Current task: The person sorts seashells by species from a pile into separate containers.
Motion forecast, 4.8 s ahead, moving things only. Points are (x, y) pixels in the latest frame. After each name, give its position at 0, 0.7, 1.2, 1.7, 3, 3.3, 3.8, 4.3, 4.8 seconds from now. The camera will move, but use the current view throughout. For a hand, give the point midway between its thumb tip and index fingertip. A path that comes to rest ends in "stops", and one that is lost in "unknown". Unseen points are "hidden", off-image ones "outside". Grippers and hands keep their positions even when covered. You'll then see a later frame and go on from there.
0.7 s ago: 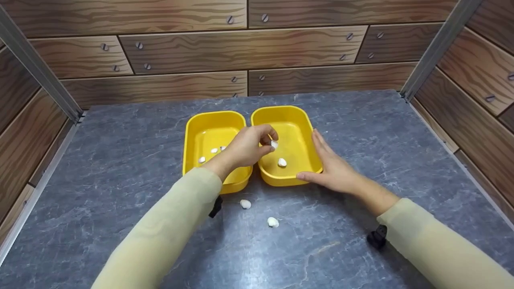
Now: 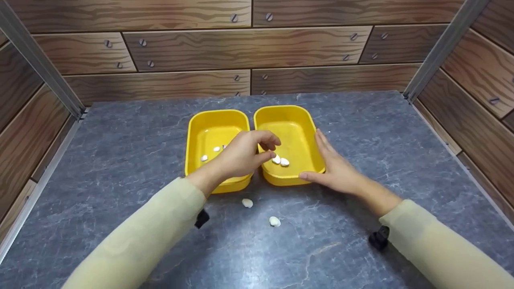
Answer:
white seashell: (247, 203) (247, 203) (247, 203) (249, 203) (243, 217) (241, 217) (255, 191) (272, 144) (281, 133)
left hand: (285, 155) (268, 200) (254, 211) (254, 212) (253, 220) (252, 220) (265, 196) (282, 152) (291, 139)

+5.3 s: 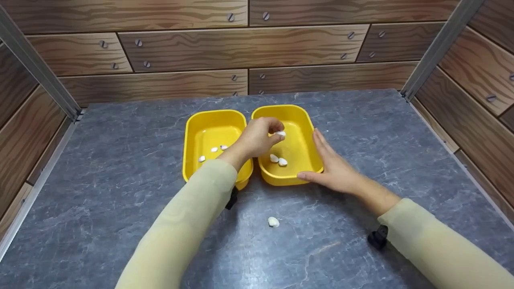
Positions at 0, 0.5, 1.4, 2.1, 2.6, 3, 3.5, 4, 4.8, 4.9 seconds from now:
white seashell: (280, 133) (285, 154) stops
left hand: (291, 139) (294, 138) (295, 192) (282, 222) (280, 224) stops

